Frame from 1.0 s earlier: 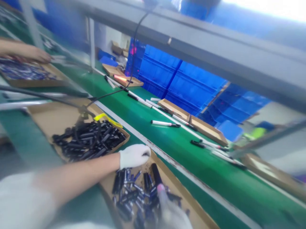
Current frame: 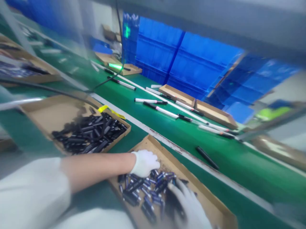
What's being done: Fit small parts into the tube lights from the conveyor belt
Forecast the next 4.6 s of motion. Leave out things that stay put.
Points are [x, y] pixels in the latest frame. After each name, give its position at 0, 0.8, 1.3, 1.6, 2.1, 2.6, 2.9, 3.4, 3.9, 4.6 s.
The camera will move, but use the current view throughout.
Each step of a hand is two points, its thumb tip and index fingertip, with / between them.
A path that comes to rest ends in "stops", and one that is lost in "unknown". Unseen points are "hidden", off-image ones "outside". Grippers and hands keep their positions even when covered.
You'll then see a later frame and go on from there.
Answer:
small black plastic part: hidden [188, 184] [201, 196] [210, 195] [142, 135] hidden hidden hidden hidden hidden
left hand: [151, 173]/[155, 169] [168, 196]/[175, 185] outside/[186, 218] [182, 208]/[187, 208] [116, 128]/[120, 123] [126, 175]/[129, 174] [131, 173]/[134, 173] [144, 193]/[149, 186] [135, 196]/[143, 194] [145, 166]/[152, 160]
right hand: [184, 208]/[172, 183] [192, 186]/[186, 184] [200, 195]/[197, 194] [203, 193]/[203, 191] [135, 136]/[141, 133] [174, 181]/[174, 180] [179, 193]/[177, 186] unknown

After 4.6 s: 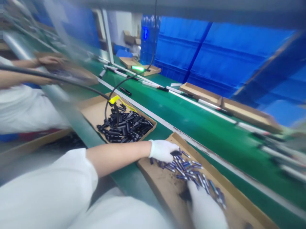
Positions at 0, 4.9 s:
left hand: [172, 161]/[177, 156] [167, 118]/[171, 113]

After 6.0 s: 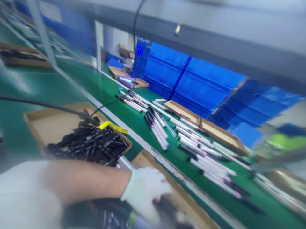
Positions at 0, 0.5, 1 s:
bunch of white tube lights: [139, 178] [101, 208] [101, 208]
left hand: [156, 226]/[169, 199] [142, 158]/[142, 154] [105, 146]/[105, 138]

